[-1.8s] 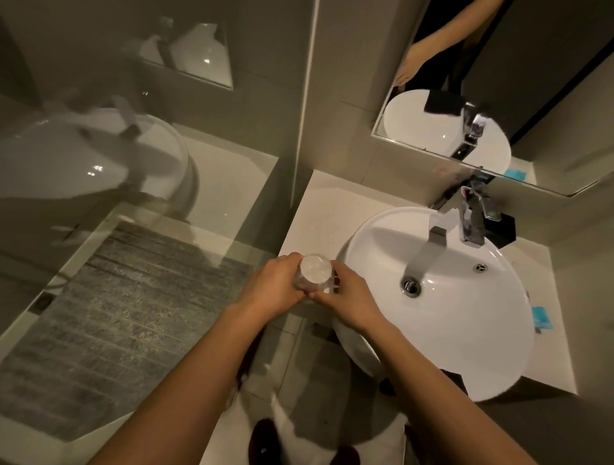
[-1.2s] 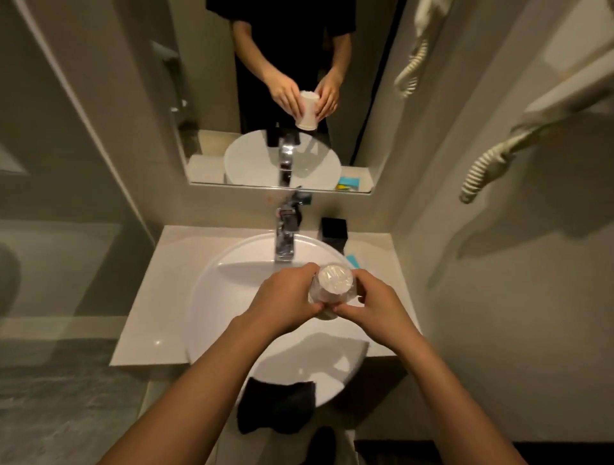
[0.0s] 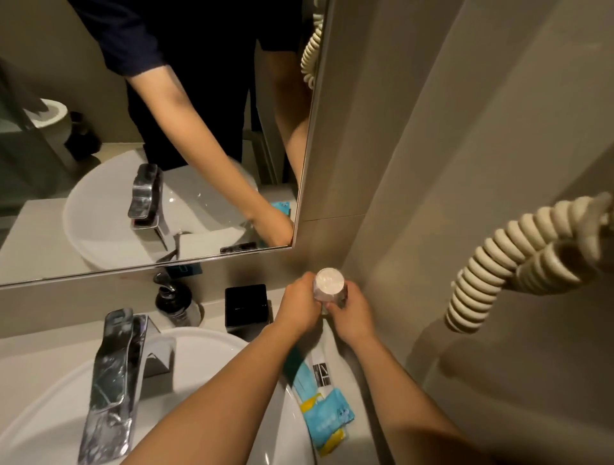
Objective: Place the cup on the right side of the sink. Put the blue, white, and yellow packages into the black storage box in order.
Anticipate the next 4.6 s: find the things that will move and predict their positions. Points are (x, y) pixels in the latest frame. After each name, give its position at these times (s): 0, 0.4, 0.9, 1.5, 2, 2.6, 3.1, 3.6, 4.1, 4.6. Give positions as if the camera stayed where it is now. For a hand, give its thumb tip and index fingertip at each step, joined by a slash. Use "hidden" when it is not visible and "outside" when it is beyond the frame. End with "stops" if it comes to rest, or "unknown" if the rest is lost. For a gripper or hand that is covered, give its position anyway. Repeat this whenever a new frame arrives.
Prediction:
white plastic-wrapped cup: (329, 288) (325, 291) (319, 300) stops
long blue package: (300, 376) (300, 376) (300, 376) (283, 363) (290, 314) (232, 291) (231, 286) stops
long white package with black logo: (319, 367) (319, 367) (319, 367) (319, 367) (319, 367) (319, 367) (319, 367) (313, 356) (301, 285) (249, 270)
left hand: (319, 300)/(318, 283) (319, 302)/(314, 284) (283, 345)/(276, 316) (237, 357)/(185, 341) stops
right hand: (330, 306)/(334, 285) (326, 309)/(334, 291) (322, 362)/(326, 348) (283, 376)/(295, 364) (301, 304)/(302, 309) (240, 287)/(241, 292) (293, 304)/(294, 303) (317, 371)/(328, 364) (306, 295)/(307, 305) (265, 279)/(264, 284)

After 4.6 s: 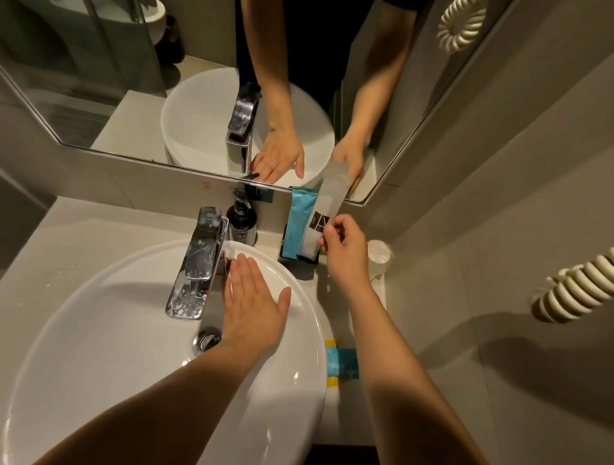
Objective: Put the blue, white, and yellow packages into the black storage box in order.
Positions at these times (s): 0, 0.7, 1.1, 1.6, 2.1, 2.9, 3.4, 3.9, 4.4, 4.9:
long white package with black logo: (323, 212) (316, 232) (316, 231) (318, 223) stops
small blue sachet: (342, 362) (342, 362) (342, 362) (342, 362) (343, 365) (310, 238) (296, 256) stops
right hand: (330, 225)/(328, 230) (323, 227)/(322, 235) (329, 234)/(328, 228) (346, 331)/(349, 328) (356, 359)/(360, 368) (329, 228)/(327, 232) (298, 243)/(303, 251) (299, 243)/(300, 246) (341, 278)/(343, 288) (329, 346)/(341, 344)

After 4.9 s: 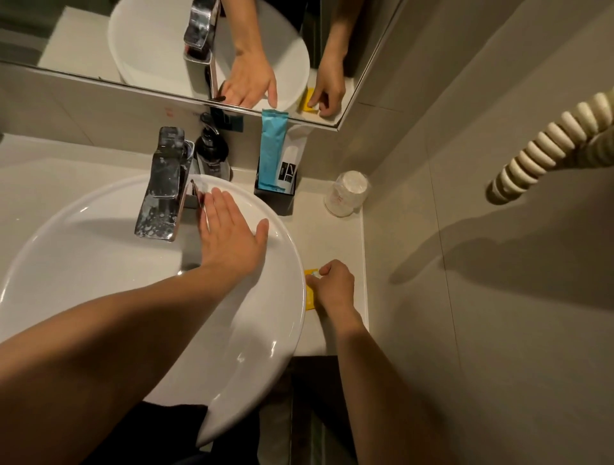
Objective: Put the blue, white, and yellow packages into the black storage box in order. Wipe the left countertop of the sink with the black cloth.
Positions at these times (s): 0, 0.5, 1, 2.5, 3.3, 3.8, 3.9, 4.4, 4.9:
small yellow sachet: (311, 290) (315, 218) (279, 172) (274, 190) hidden hidden hidden hidden hidden
black cloth: (167, 430) (167, 430) (167, 430) (167, 430) outside outside outside outside outside
left hand: (262, 220)/(222, 193) (262, 219)/(221, 193) (261, 218)/(220, 192) (263, 218)/(221, 193) (138, 409)/(129, 378) (123, 416)/(106, 411) (99, 414)/(76, 420) outside outside
right hand: (309, 274)/(321, 272) (332, 214)/(329, 216) (294, 162)/(291, 170) (291, 183)/(301, 187) (144, 433)/(183, 409) (162, 431)/(181, 416) (157, 429)/(175, 419) (19, 299)/(18, 310) outside

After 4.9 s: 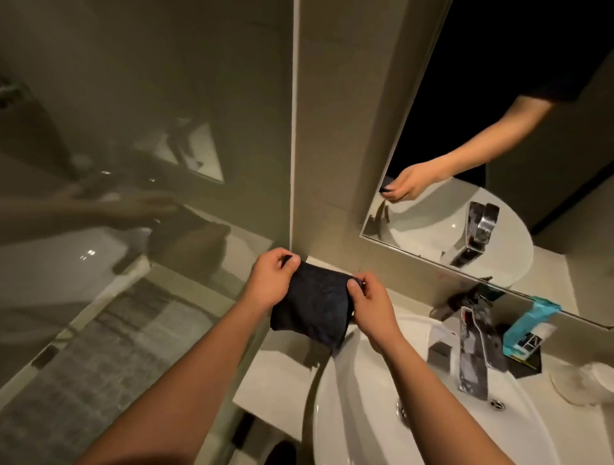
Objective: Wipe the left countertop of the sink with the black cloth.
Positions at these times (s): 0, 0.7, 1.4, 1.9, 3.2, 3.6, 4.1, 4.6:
black cloth: (315, 303) (321, 281) (318, 283) (297, 322) (252, 397) (285, 318) (342, 266) (341, 283)
left hand: (295, 259)/(298, 265) (333, 295)/(330, 280) (326, 293)/(335, 283) (304, 332)/(311, 321) (237, 381)/(253, 383) (255, 298)/(282, 298) (347, 264)/(350, 261) (347, 298)/(354, 288)
right hand: (350, 279)/(347, 287) (369, 320)/(387, 311) (367, 325)/(394, 311) stops

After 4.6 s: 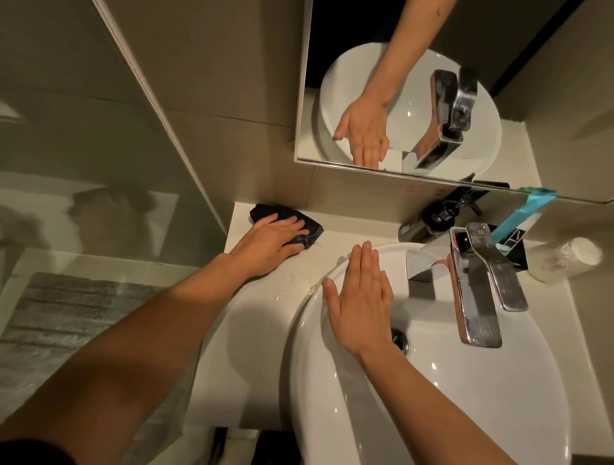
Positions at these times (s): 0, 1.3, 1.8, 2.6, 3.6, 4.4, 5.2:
black cloth: (288, 224) (247, 385) (259, 449) (318, 204) (301, 254) (248, 366) outside
left hand: (300, 243)/(306, 227) (277, 406)/(274, 368) (277, 459)/(285, 451) (321, 202)/(324, 211) (323, 267)/(327, 263) (273, 380)/(278, 357) outside
right hand: (332, 278)/(361, 248) (332, 280)/(362, 249) (332, 279)/(361, 248) (334, 276)/(364, 245) (330, 278)/(360, 249) (331, 280)/(361, 250) outside

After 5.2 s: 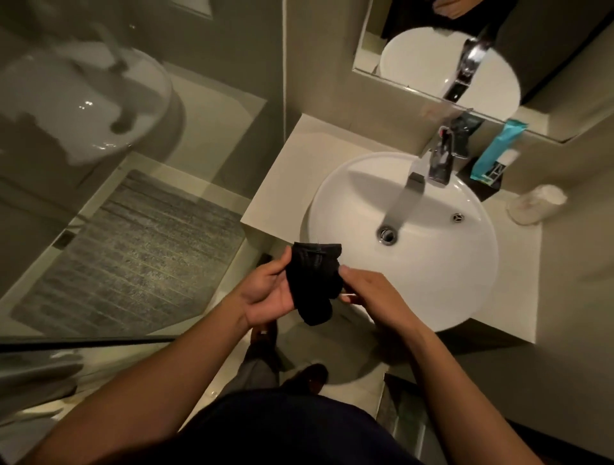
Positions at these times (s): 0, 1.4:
black cloth: (315, 280) (375, 318)
left hand: (294, 251)/(322, 263) (354, 297)/(349, 284)
right hand: (336, 264)/(339, 294) (411, 315)/(409, 326)

